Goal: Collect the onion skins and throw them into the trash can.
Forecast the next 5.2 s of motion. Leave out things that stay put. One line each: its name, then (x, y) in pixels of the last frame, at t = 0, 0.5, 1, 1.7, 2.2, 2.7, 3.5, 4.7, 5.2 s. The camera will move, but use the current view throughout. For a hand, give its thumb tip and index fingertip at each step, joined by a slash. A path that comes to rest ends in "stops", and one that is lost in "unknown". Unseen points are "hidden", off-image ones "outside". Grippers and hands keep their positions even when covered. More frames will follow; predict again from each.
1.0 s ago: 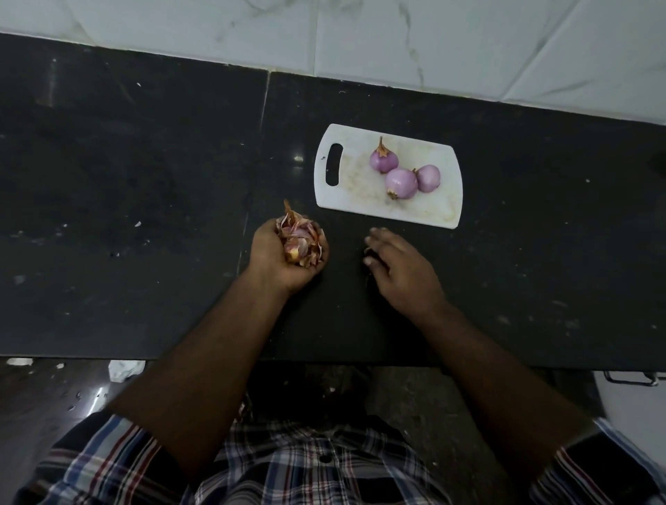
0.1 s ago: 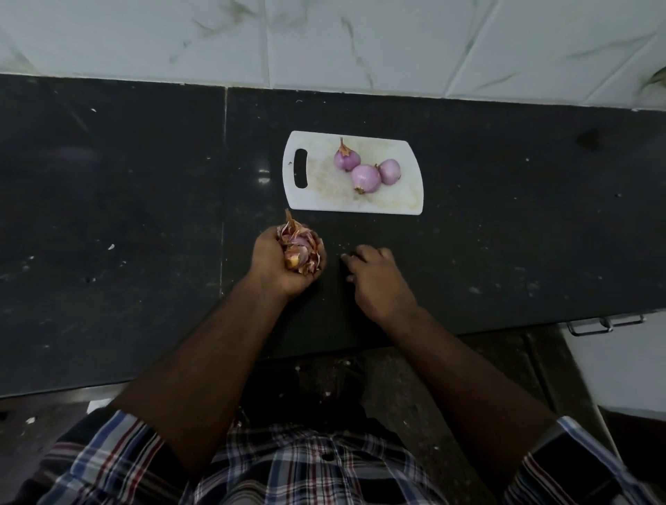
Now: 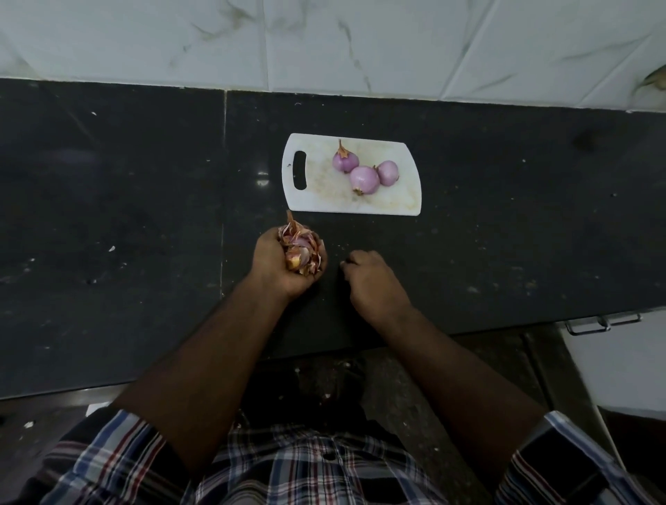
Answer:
bunch of reddish onion skins: (301, 248) (298, 250) (317, 256) (323, 247) (300, 241) (286, 240) (291, 250) (282, 287) (317, 400)
left hand: (296, 229)/(308, 226) (290, 230)/(302, 229) (317, 229)/(336, 226) (325, 223)/(341, 218) (293, 220)/(310, 218) (279, 221)/(295, 220) (283, 227)/(300, 227) (273, 264)/(286, 259) (311, 366)/(327, 370)
right hand: (346, 269)/(343, 265) (378, 263)/(369, 262) (320, 227)/(302, 224) (324, 222)/(313, 211) (356, 270)/(370, 246) (321, 263)/(331, 238) (349, 283)/(338, 265) (338, 217)/(325, 213) (318, 250)/(301, 250)

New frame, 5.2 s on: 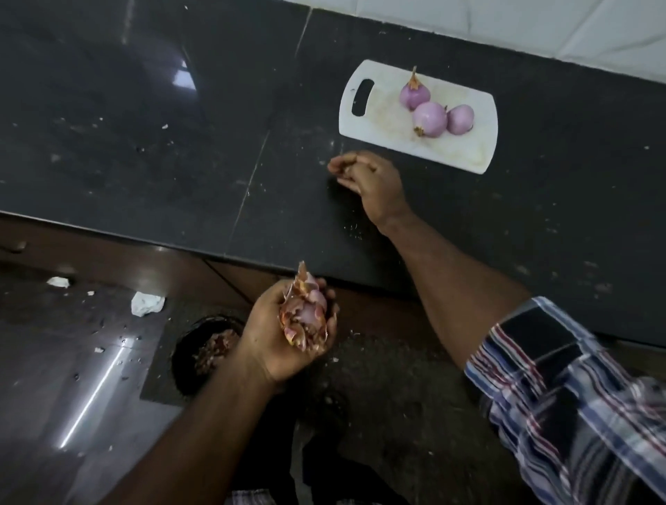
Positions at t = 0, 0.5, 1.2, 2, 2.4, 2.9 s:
bunch of reddish onion skins: (305, 312) (319, 312) (299, 320) (182, 360) (196, 359) (192, 342)
left hand: (309, 279)/(323, 285) (319, 286)/(332, 289) (308, 286)/(315, 285) (174, 351)/(190, 344) (179, 359)/(198, 347) unknown
right hand: (352, 167)/(335, 163) (354, 190)/(333, 187) (276, 275)/(260, 269) (188, 346)/(179, 340) (207, 348)/(200, 347) (183, 345)/(186, 350)

